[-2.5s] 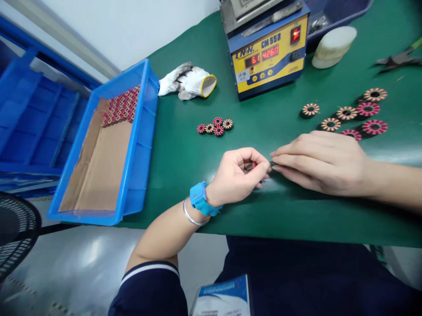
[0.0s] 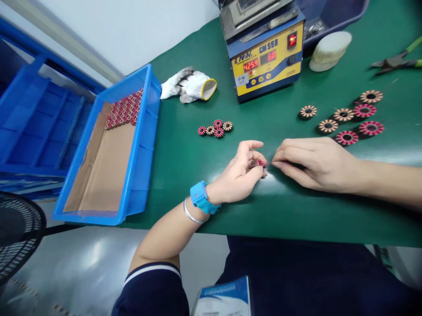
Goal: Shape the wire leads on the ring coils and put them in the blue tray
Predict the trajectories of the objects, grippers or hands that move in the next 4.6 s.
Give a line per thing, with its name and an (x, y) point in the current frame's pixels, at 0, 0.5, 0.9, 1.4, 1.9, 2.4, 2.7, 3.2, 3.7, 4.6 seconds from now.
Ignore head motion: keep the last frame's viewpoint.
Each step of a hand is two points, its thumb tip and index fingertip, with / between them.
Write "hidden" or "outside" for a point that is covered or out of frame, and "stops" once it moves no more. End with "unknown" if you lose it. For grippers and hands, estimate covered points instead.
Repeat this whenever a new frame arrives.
red wound ring coil: (257, 163) (259, 152) (260, 153) (266, 157) (331, 136) stops
red wound ring coil: (202, 131) (202, 131) (202, 131) (202, 131) (205, 130) (209, 128) (263, 160) (265, 162) (264, 158) (266, 157)
left hand: (265, 172)/(262, 148) (269, 159)/(255, 132) (271, 163)/(255, 129) (272, 167)/(258, 129) (219, 139)/(211, 124) (218, 134)/(210, 126) (273, 172)/(270, 157) (274, 174)/(272, 161) (274, 170)/(269, 153) (280, 171)/(266, 154)
right hand: (278, 163)/(279, 168) (280, 148)/(289, 160) (278, 143)/(287, 159) (292, 131)/(297, 139) (269, 175)/(257, 143) (281, 173)/(265, 153) (276, 167)/(271, 153) (273, 167)/(275, 170) (271, 163)/(271, 163) (275, 160)/(274, 158)

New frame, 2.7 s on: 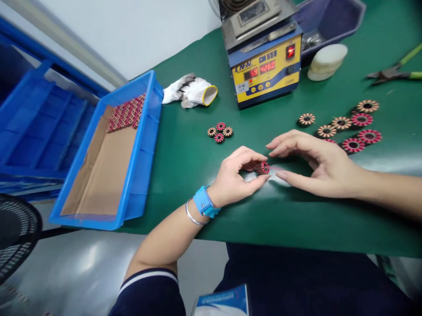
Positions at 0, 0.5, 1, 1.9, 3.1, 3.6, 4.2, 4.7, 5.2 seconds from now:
left hand: (272, 178)/(270, 164) (273, 181)/(272, 167) (274, 177)/(268, 160) (279, 178)/(266, 160) (274, 170)/(268, 160) (274, 173)/(270, 156) (277, 176)/(266, 160) (275, 176)/(270, 163) (272, 173)/(271, 161)
right hand: (276, 174)/(270, 159) (273, 174)/(275, 176) (270, 170)/(270, 170) (275, 167)/(273, 165) (286, 152)/(292, 159) (273, 166)/(275, 167) (275, 167)/(274, 166) (278, 156)/(285, 159) (292, 136)/(295, 149)

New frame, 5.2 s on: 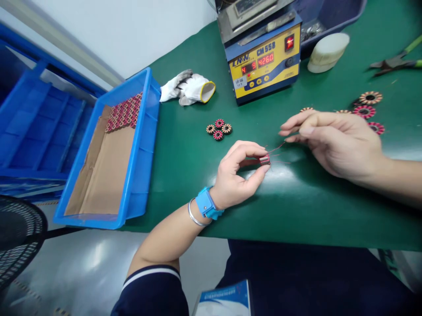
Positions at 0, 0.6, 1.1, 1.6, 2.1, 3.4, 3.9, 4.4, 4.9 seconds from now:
red wound ring coil: (264, 158) (266, 160) (266, 163) (264, 159) (264, 160) (257, 172) (253, 169) (249, 163) (249, 163)
left hand: (272, 169)/(270, 157) (274, 172)/(271, 156) (272, 170)/(272, 160) (275, 173)/(267, 156) (279, 173)/(266, 154) (281, 178)/(271, 176) (274, 170)/(266, 173) (269, 161)/(261, 164) (266, 161)/(261, 165)
right hand: (292, 131)/(294, 144) (276, 162)/(280, 164) (275, 162)/(275, 161) (280, 162)/(278, 154) (283, 161)/(273, 160) (280, 173)/(281, 177) (276, 168)/(276, 172) (273, 164)/(261, 162) (273, 164)/(264, 162)

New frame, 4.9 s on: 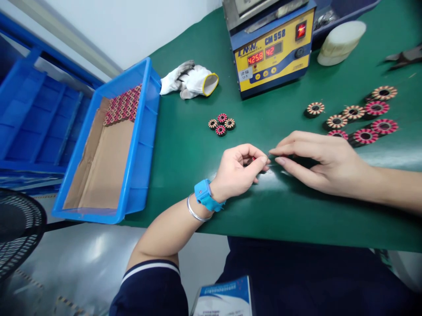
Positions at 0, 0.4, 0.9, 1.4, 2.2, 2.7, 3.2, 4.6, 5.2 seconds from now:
red wound ring coil: (253, 160) (253, 163) (256, 168) (255, 168) (254, 168) (254, 169) (257, 171) (260, 164) (268, 151)
left hand: (271, 157)/(265, 162) (271, 161)/(267, 167) (276, 168)/(270, 175) (278, 175)/(272, 184) (276, 170)/(270, 175) (276, 171)/(270, 175) (274, 171)/(269, 178) (267, 173)/(266, 147) (269, 155)/(260, 122)
right hand: (278, 161)/(268, 159) (278, 165)/(269, 164) (279, 167)/(280, 170) (273, 171)/(288, 179) (280, 172)/(278, 170) (277, 172)/(281, 171) (274, 171)/(282, 175) (276, 166)/(276, 170) (277, 159)/(279, 162)

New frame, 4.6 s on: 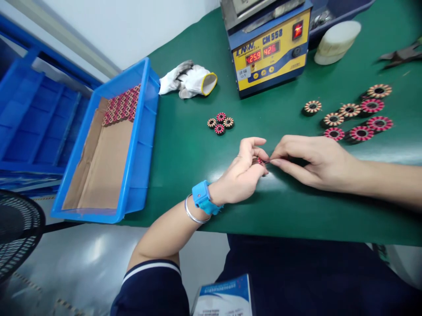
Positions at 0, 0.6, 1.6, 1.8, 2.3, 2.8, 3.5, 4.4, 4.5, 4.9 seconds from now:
red wound ring coil: (259, 162) (267, 148) (270, 156) (273, 161) hidden hidden (325, 124) stops
copper wound ring coil: (212, 123) (212, 123) (212, 123) (212, 123) (211, 123) (263, 152) (271, 159) (268, 154) stops
left hand: (266, 170)/(264, 144) (268, 153)/(259, 120) (274, 165)/(261, 123) (276, 170)/(272, 128) (212, 133)/(209, 117) (275, 166)/(270, 146) (279, 174)/(278, 156) (277, 162)/(268, 151) (279, 163)/(268, 151) (280, 166)/(267, 150)
right hand: (275, 163)/(275, 167) (275, 157)/(278, 160) (296, 131)/(302, 139) (276, 163)/(274, 140) (280, 160)/(265, 146) (281, 168)/(272, 134) (279, 167)/(279, 168) (281, 155)/(280, 148) (277, 157)/(278, 157) (278, 157)/(278, 150)

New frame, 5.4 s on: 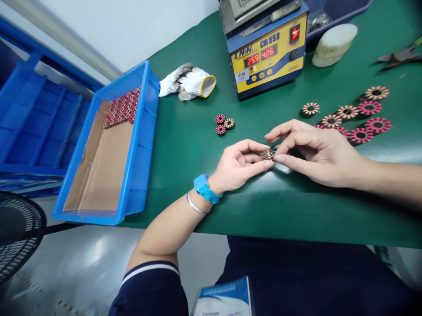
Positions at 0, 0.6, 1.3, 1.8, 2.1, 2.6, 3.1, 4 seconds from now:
right hand: (275, 161)/(277, 161) (273, 160)/(280, 165) (290, 139)/(296, 149) (279, 158)/(281, 161) (286, 158)/(286, 158) (284, 154)/(284, 156) (278, 158)/(276, 160) (279, 173)/(281, 172)

